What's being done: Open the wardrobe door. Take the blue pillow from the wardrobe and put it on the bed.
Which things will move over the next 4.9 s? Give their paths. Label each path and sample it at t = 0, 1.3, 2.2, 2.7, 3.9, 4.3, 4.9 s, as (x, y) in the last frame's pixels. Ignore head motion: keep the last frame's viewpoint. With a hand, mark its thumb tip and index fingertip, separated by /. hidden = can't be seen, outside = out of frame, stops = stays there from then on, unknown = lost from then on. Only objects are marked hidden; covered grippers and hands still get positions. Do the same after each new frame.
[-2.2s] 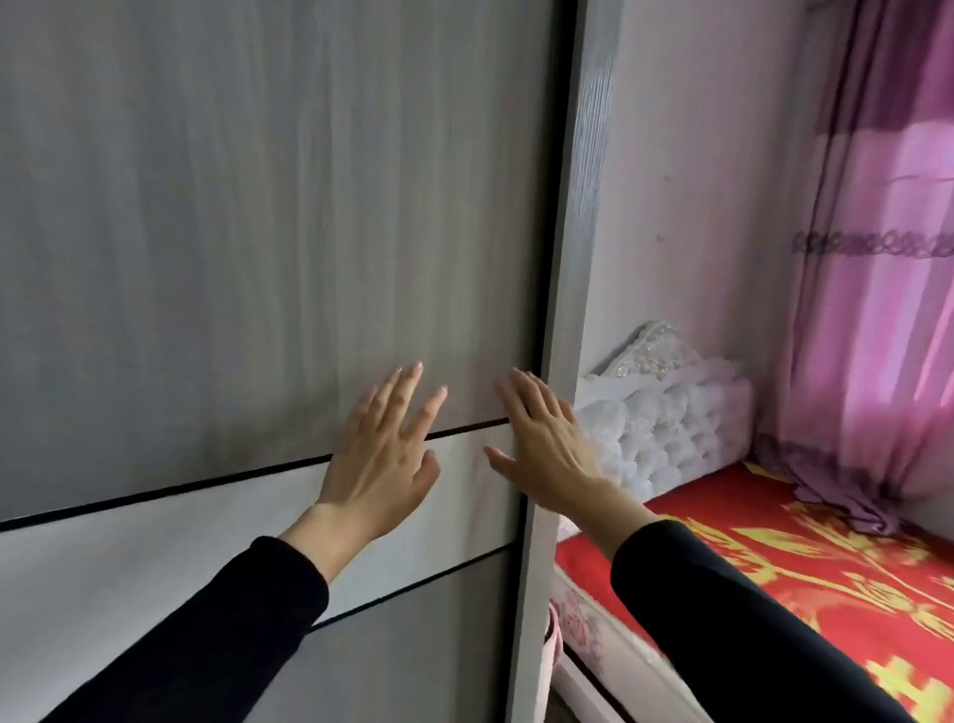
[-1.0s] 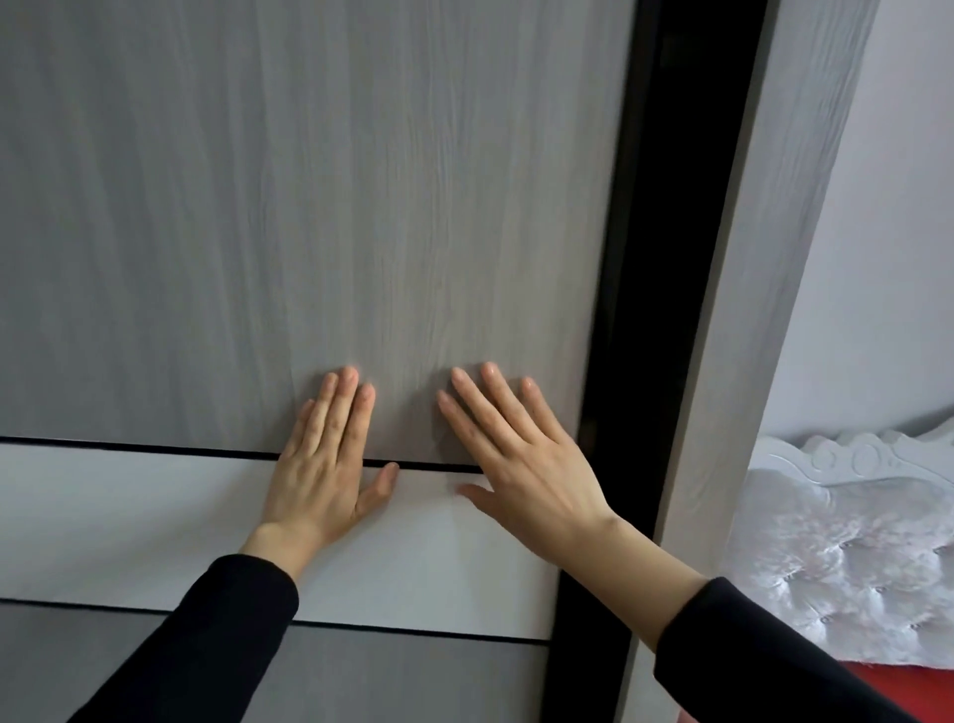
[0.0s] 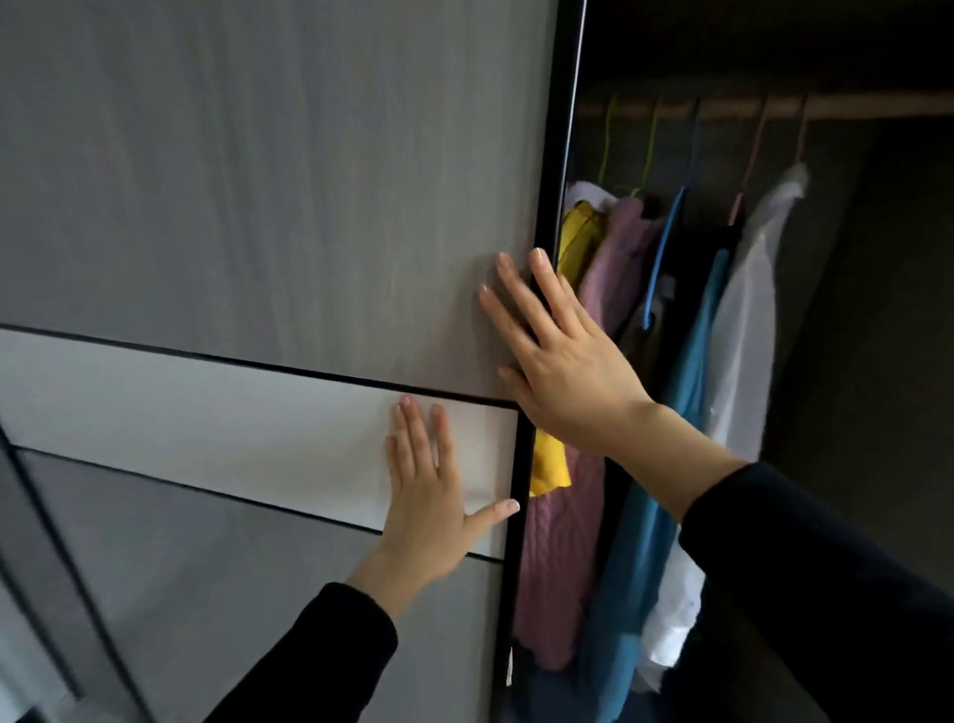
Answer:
grey sliding wardrobe door: (276, 343) (105, 357) (275, 690) hidden hidden hidden hidden
blue pillow: (552, 701) (552, 701) (552, 701) outside outside outside outside
left hand: (515, 497)/(432, 406) (274, 456)/(193, 371) outside outside/(484, 691) (484, 719)/(487, 722) outside outside
right hand: (506, 365)/(493, 285) (245, 354)/(219, 303) outside outside outside outside unknown

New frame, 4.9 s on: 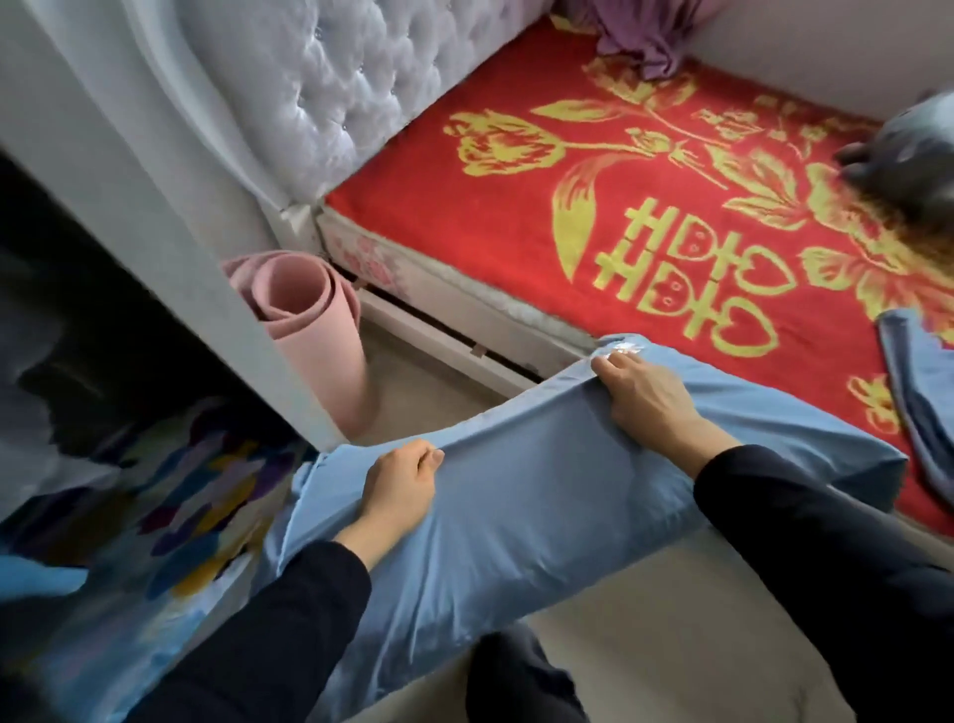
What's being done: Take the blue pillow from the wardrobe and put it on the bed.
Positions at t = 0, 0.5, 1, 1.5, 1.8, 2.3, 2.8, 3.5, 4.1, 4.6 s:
blue pillow: (537, 507) (573, 247) (539, 143) (554, 171) (563, 172) (557, 172) (552, 118) (566, 33) (559, 60) (568, 53)
left hand: (432, 450)/(423, 475) (527, 181)/(527, 197) (534, 122)/(531, 129) (564, 189)/(559, 192) (528, 180)/(500, 162) (523, 175)/(492, 163) (541, 83)/(520, 65) outside (523, 98)/(521, 78) (523, 86)/(522, 80)
right hand: (620, 386)/(606, 380) (665, 138)/(660, 137) (623, 87)/(616, 87) (589, 197)/(597, 185) (574, 207)/(613, 201) (569, 204)/(615, 225) (598, 112)/(630, 118) (607, 13)/outside (553, 114)/(561, 87) (553, 104)/(562, 91)

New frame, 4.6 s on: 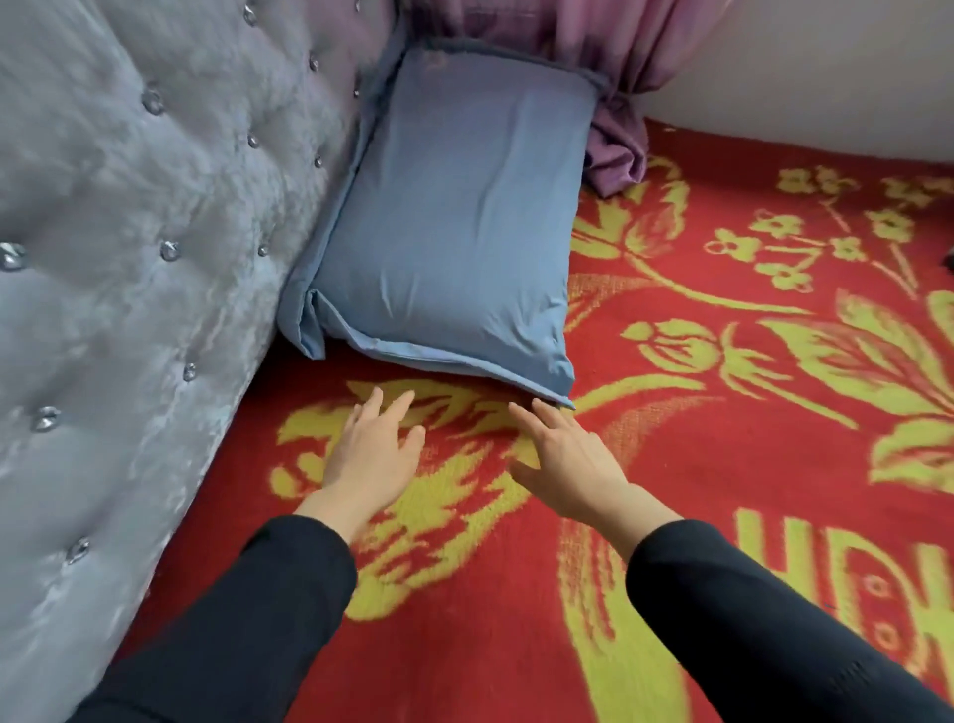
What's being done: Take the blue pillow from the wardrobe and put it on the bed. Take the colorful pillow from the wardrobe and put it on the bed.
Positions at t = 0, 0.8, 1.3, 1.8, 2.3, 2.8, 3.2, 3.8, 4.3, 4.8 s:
left hand: (418, 422)/(409, 383) outside unknown
right hand: (507, 457)/(513, 396) outside unknown

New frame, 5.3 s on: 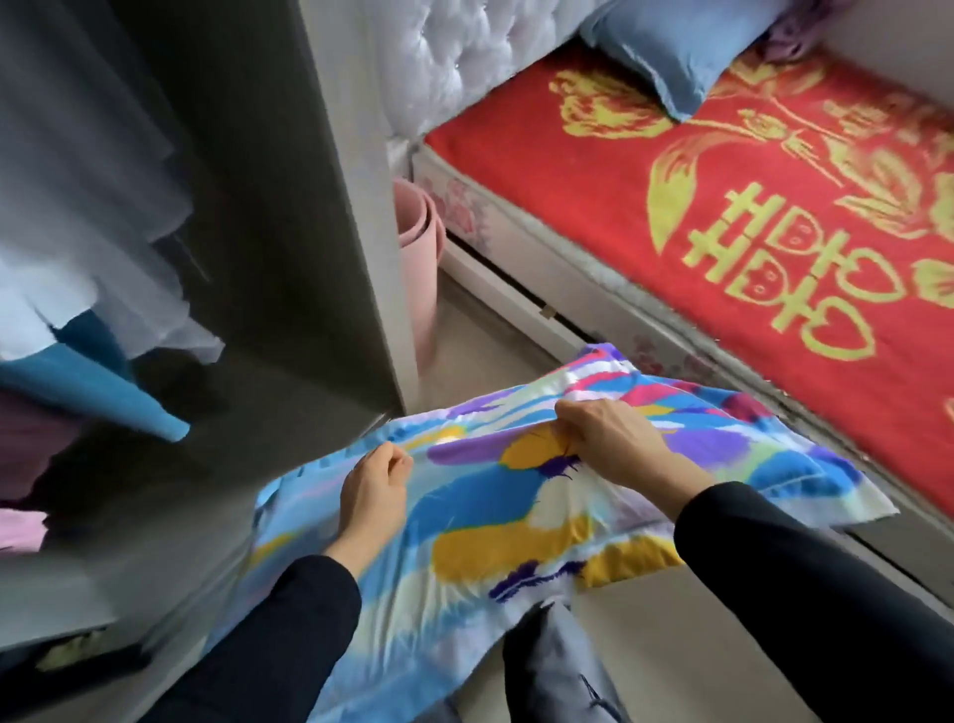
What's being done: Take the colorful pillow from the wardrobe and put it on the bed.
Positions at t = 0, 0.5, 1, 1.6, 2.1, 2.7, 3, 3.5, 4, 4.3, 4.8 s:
colorful feather-print pillow: (492, 507) (701, 285) (665, 153) (647, 159) (631, 186) (628, 214) (630, 209) (590, 156) (559, 128) (554, 146) (553, 142)
left hand: (402, 457)/(401, 473) (618, 257)/(622, 270) (627, 102)/(628, 110) (647, 138)/(648, 144) (643, 163)/(636, 164) (608, 173)/(587, 141) (613, 161)/(606, 126) (584, 64)/(571, 42) (542, 57)/(533, 49) (534, 126)/(526, 113) (559, 108)/(552, 103)
right hand: (575, 429)/(576, 428) (792, 219)/(784, 213) (758, 94)/(749, 87) (730, 113)/(724, 114) (692, 189)/(701, 194) (663, 228)/(711, 234) (664, 209)/(702, 204) (658, 134)/(673, 118) (621, 115)/(634, 106) (587, 132)/(598, 128) (589, 113)/(595, 108)

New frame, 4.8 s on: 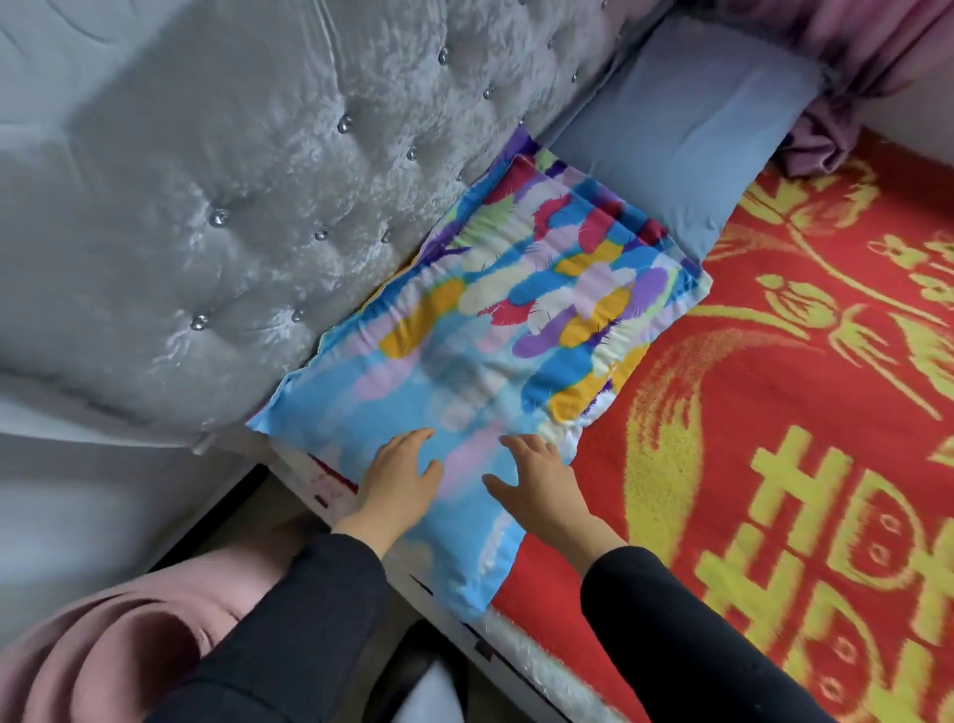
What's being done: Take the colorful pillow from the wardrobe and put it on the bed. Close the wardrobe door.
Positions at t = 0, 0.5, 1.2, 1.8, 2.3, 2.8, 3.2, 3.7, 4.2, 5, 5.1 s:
left hand: (434, 459)/(428, 427) outside unknown
right hand: (487, 471)/(504, 432) outside unknown

